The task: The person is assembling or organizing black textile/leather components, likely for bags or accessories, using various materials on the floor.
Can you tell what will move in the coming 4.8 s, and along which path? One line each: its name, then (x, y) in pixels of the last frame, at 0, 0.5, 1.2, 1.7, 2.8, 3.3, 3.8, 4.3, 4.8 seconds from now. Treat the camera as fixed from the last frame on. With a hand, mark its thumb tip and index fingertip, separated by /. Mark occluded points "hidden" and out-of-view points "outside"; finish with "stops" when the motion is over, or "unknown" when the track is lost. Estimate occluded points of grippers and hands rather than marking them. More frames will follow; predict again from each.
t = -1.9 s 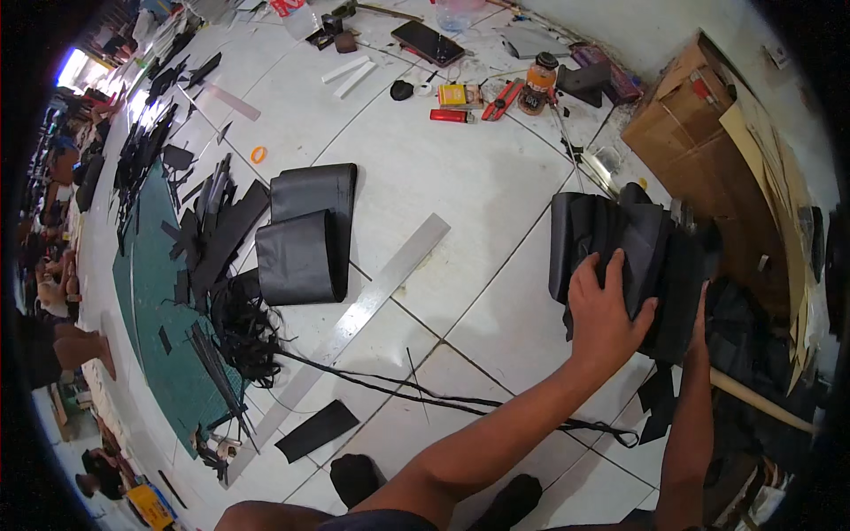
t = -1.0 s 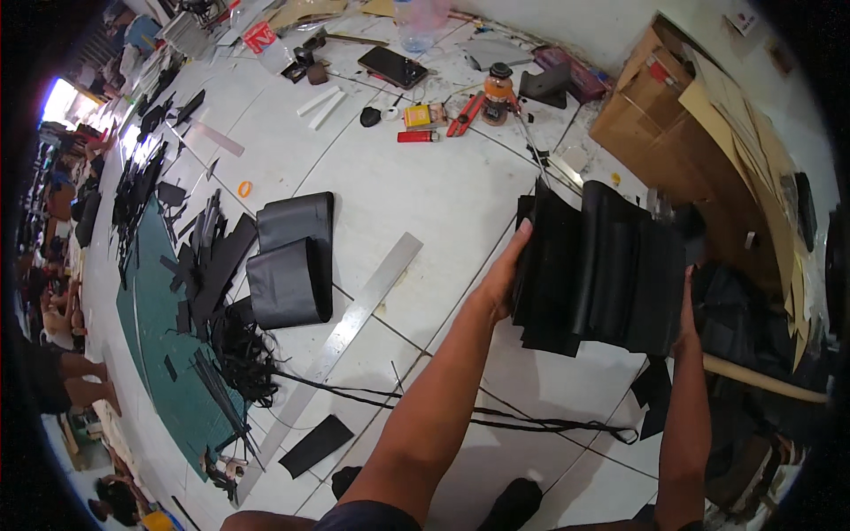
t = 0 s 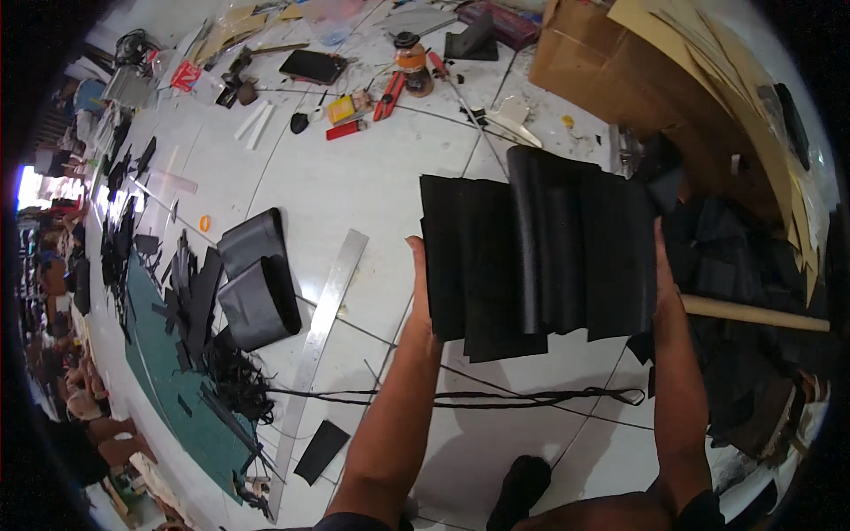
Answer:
stack of black leather sheets: (539, 252) (544, 255) (549, 257) (541, 253) (540, 264) (561, 275) (467, 390) (423, 420) (423, 414)
left hand: (406, 233)/(471, 216) (423, 239)/(489, 236) (449, 256)/(481, 248) (458, 258)/(432, 249) (421, 249)/(461, 237) (540, 280)/(477, 233) (429, 439)/(356, 349) (408, 462)/(342, 400) (408, 458)/(340, 396)
right hand: (660, 218)/(622, 225) (662, 217)/(623, 221) (659, 219)/(620, 225) (659, 226)/(621, 230) (653, 228)/(612, 231) (662, 249)/(617, 246) (576, 357)/(527, 341) (517, 408)/(476, 390) (511, 397)/(479, 387)

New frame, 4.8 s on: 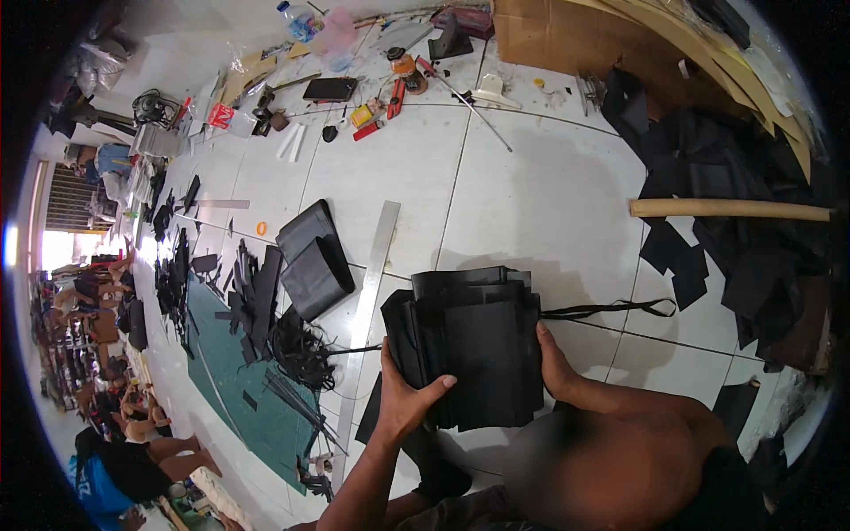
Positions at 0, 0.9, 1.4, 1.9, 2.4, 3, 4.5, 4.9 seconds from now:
stack of black leather sheets: (465, 345) (473, 333) (469, 331) (468, 330) (465, 329) (468, 329) (475, 319) (472, 320)
left hand: (451, 379)/(390, 340) (474, 369)/(402, 325) (443, 361)/(388, 321) (452, 358)/(395, 317) (451, 359)/(395, 316) (447, 355)/(391, 318) (465, 349)/(396, 308) (458, 348)/(394, 308)
right hand: (542, 319)/(516, 325) (541, 304)/(513, 311) (556, 316)/(518, 308) (506, 337)/(537, 295) (495, 348)/(534, 294) (523, 354)/(526, 336) (511, 348)/(521, 322) (517, 354)/(546, 299)

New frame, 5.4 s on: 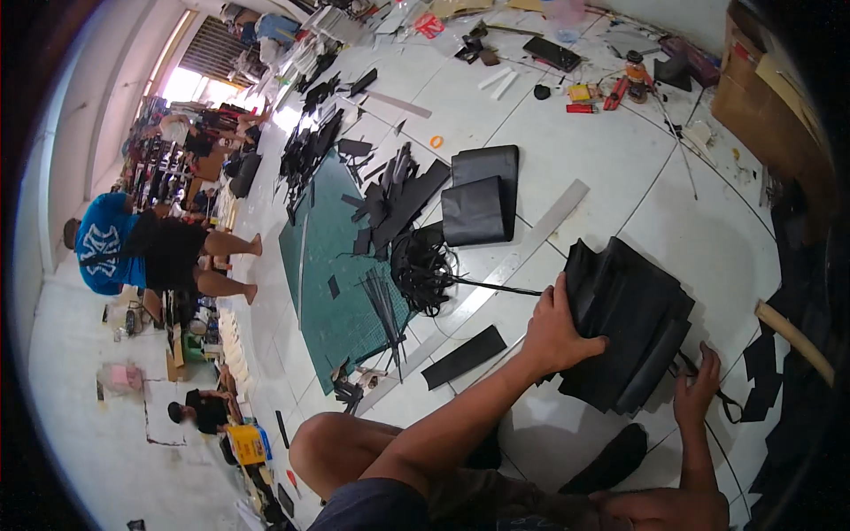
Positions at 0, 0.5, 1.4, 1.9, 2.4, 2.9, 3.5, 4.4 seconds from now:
stack of black leather sheets: (624, 325) (627, 325) (627, 343) (627, 343) (631, 342) (615, 332) (616, 329) (628, 344)
long black strap: (688, 365) (679, 385) (530, 285) (535, 279) (549, 275) (507, 269) (549, 260) (618, 309)
tangle of black strips: (424, 269) (424, 269) (424, 269) (424, 269) (424, 269) (424, 269) (424, 269) (462, 269)
left hand: (599, 340)/(553, 274) (604, 338)/(560, 270) (622, 356)/(604, 272) (613, 357)/(590, 270) (610, 362)/(572, 258) (536, 297)/(541, 265) (540, 271)/(536, 267) (601, 317)/(589, 321)
right hand: (686, 367)/(705, 346) (680, 407)/(684, 406) (634, 350)/(633, 343) (614, 349)/(619, 334) (610, 347)/(613, 330) (604, 346)/(603, 328) (603, 346)/(603, 327) (612, 344)/(616, 328)

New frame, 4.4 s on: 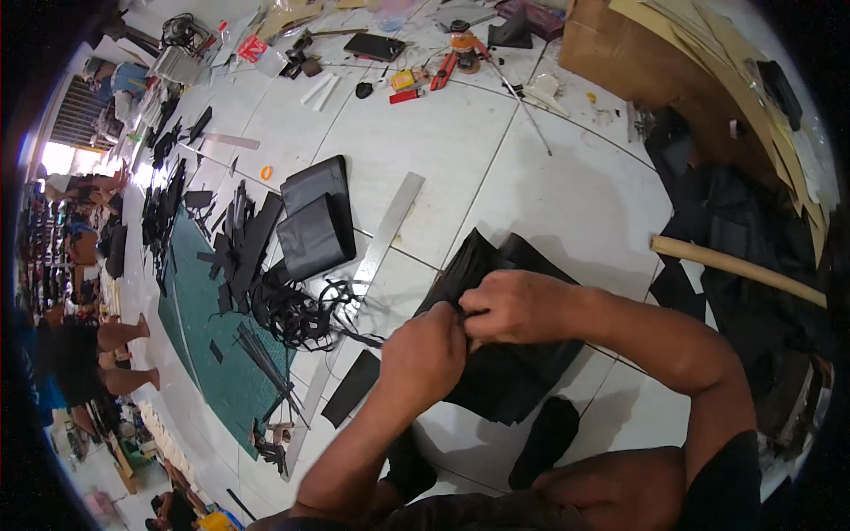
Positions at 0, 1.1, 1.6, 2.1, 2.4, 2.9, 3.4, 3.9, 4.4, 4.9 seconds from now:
stack of black leather sheets: (505, 329) (542, 333) (533, 326) stops
long black strap: (461, 319) (547, 328) (556, 307) (581, 331) (583, 322) (577, 334) (562, 331) (546, 337) (552, 328) (571, 324)
left hand: (455, 321)/(444, 329) (555, 340)/(545, 340) (561, 330)/(553, 328) (573, 327)/(570, 332) (573, 324)/(566, 330) (564, 343)/(549, 339) (541, 334)/(528, 333) (546, 353)/(554, 346) (550, 339)/(549, 327) (561, 334)/(558, 325)
right hand: (479, 344)/(478, 326) (562, 323)/(559, 307) (560, 303)/(566, 286) (586, 348)/(595, 336) (594, 338)/(597, 329) (591, 331)/(614, 322) (589, 340)/(609, 332) (569, 353)/(567, 340) (565, 345)/(552, 329) (580, 329)/(581, 317)

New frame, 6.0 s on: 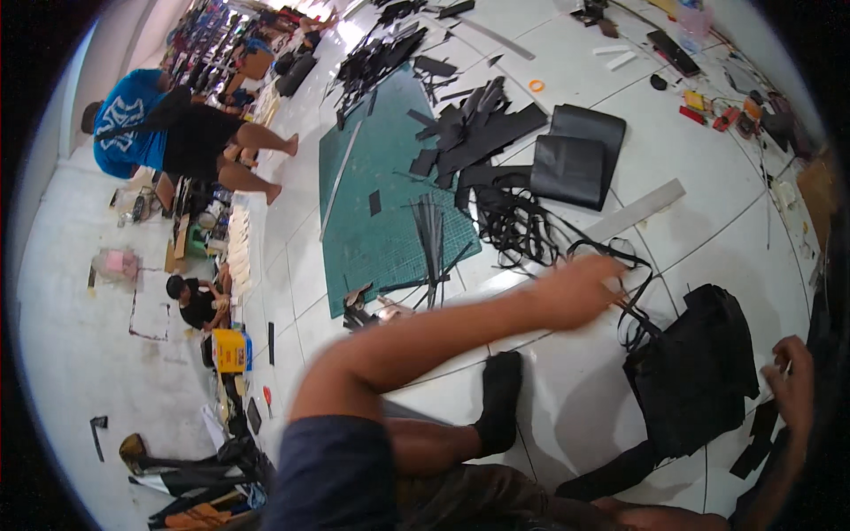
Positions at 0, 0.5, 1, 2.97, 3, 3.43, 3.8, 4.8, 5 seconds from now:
large metal bulldog clip: (357, 303) (357, 303) (352, 298) (534, 275) (536, 268) (560, 282) (637, 260) (755, 205) (754, 208)
shiny metal bulldog clip: (390, 312) (390, 312) (390, 312) (589, 280) (600, 277) (585, 286) (606, 259) (765, 178) (766, 174)
left hand: (616, 300)/(617, 281) (352, 299)/(348, 299) (347, 295)/(347, 297) (522, 251)/(534, 251) (516, 247)/(531, 245) (546, 278)/(571, 273) (568, 301)/(582, 295) (511, 342)/(510, 312) (504, 344)/(506, 315)
right hand: (770, 371)/(780, 359) (757, 336)/(768, 320) (723, 366)/(733, 358) (582, 304)/(598, 288) (592, 289)/(606, 283) (566, 308)/(588, 290) (627, 285)/(636, 265) (756, 208)/(767, 192) (725, 181)/(729, 165)

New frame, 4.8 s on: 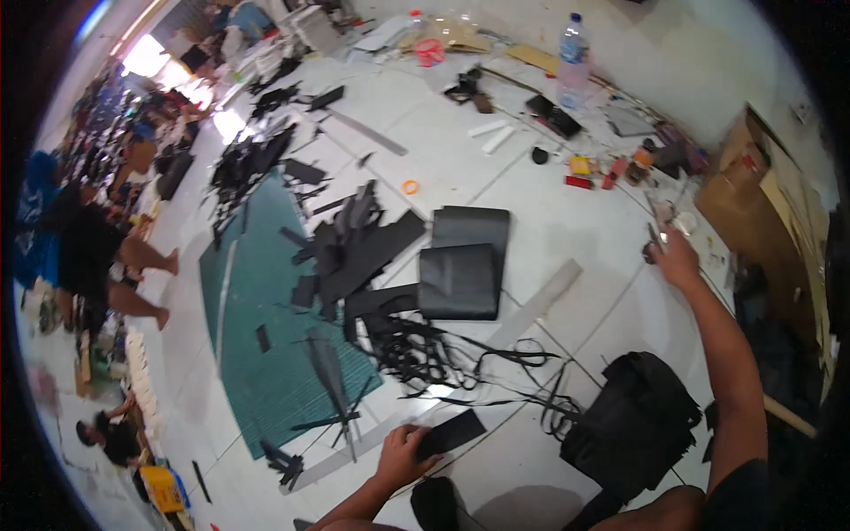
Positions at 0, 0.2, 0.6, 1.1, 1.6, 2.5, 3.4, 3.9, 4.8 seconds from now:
long black strap: (574, 418) (574, 418) (574, 418) (574, 418) (574, 418) hidden (566, 409) (625, 429) hidden
tangle of black strips: (418, 352) (418, 352) (418, 352) (418, 352) (418, 352) (418, 352) (418, 352) (417, 356) (372, 336)
red utility knife: (615, 173) (615, 173) (615, 173) (616, 207) (682, 251) (647, 448) (685, 460) (659, 461) (718, 368)
large metal bulldog clip: (653, 246) (653, 249) (652, 255) (651, 263) stops
black rectangular leather strip: (448, 434) (446, 435) (432, 455) (386, 490) stops
left hand: (439, 456)/(429, 430) (433, 458)/(425, 432) (423, 478)/(411, 451) (393, 503)/(364, 494) (443, 436)/(436, 412) (607, 433)/(623, 410) (628, 449)/(630, 426) (634, 446)/(623, 439) (285, 397)/(282, 393)
right hand: (655, 247)/(664, 227) (618, 234)/(620, 216) (596, 202)/(600, 178) (620, 223)/(627, 210) (685, 275)/(694, 261) (623, 456)/(607, 453) (670, 475)/(673, 459) (641, 477)/(647, 460) (716, 367)/(706, 369)

